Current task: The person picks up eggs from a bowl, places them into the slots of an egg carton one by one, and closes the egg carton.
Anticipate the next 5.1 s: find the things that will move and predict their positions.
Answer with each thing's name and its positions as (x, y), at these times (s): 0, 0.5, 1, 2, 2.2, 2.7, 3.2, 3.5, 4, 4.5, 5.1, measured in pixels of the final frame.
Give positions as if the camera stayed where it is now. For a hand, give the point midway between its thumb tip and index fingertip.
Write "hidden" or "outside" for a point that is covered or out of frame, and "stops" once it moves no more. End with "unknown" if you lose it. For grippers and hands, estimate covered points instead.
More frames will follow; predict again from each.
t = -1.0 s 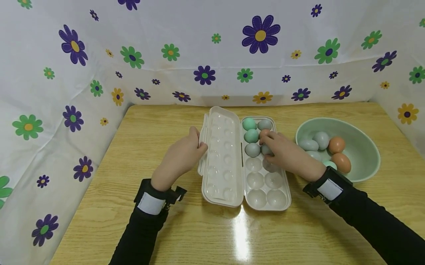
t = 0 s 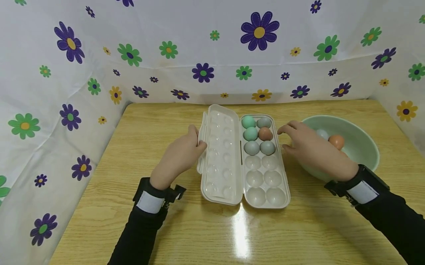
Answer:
gray egg: (312, 154) (312, 154) (312, 154) (310, 155) (311, 154) (316, 155) (317, 150) (315, 140) (283, 139) (249, 156) (250, 161)
right hand: (269, 140) (286, 139) (299, 151) (294, 154) (294, 153) (298, 154) (297, 150) (295, 141) (266, 140) (237, 156) (238, 162)

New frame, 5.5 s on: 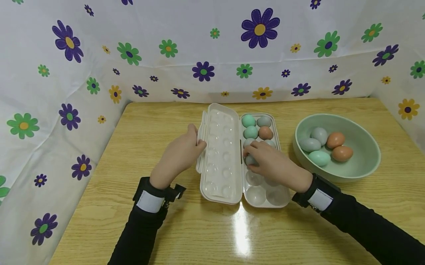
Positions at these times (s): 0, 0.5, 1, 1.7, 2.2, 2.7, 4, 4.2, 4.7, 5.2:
mint green egg: (319, 158) (319, 158) (319, 158) (319, 158) (319, 158) (321, 160) (325, 152) (319, 137) (280, 149) (271, 160)
right hand: (239, 161) (239, 161) (244, 156) (294, 141) (306, 151) (303, 160) (305, 150) (300, 139) (266, 148) (258, 158)

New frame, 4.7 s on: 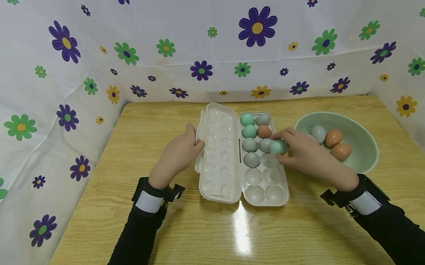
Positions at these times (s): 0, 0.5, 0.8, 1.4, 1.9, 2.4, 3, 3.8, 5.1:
mint green egg: (278, 147) (270, 158) stops
gray egg: (307, 142) (307, 142) (307, 142) (307, 142) (307, 142) (306, 141) (307, 143) (311, 147) (298, 143)
right hand: (265, 147) (257, 157) (256, 158) (257, 156) (289, 130) (293, 139) (291, 143) (295, 146) (279, 143)

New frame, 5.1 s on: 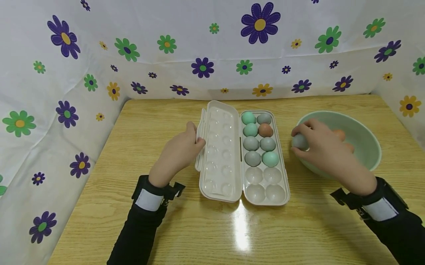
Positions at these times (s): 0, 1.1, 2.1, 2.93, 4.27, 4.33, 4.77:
gray egg: (300, 142) (253, 174) stops
brown egg: (339, 135) (339, 135) (339, 135) hidden (328, 142) (327, 142) (331, 139)
right hand: (280, 142) (242, 173) (245, 171) (292, 132) (313, 142) (312, 142) (315, 139)

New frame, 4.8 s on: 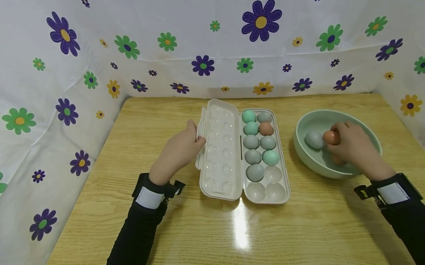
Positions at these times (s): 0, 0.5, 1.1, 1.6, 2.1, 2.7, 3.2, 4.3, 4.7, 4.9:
brown egg: (331, 138) (327, 134) (279, 168) (271, 172) stops
brown egg: (337, 158) (337, 158) (337, 158) (337, 158) (337, 158) (337, 158) hidden (331, 145) stops
right hand: (316, 137) (310, 134) (265, 166) (257, 170) (257, 171) (257, 170) (295, 132) (315, 143) stops

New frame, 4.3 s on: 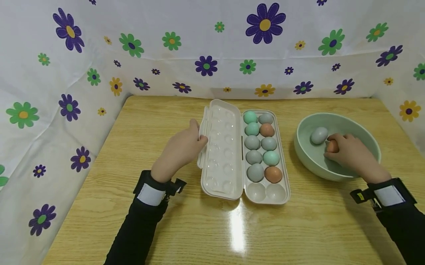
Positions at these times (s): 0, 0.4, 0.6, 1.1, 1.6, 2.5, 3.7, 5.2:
brown egg: (333, 146) (334, 147) (335, 146) (340, 134) (304, 143) (254, 185) (255, 190) (256, 191)
right hand: (315, 145) (317, 146) (319, 146) (322, 134) (287, 144) (242, 182) (241, 188) (295, 128)

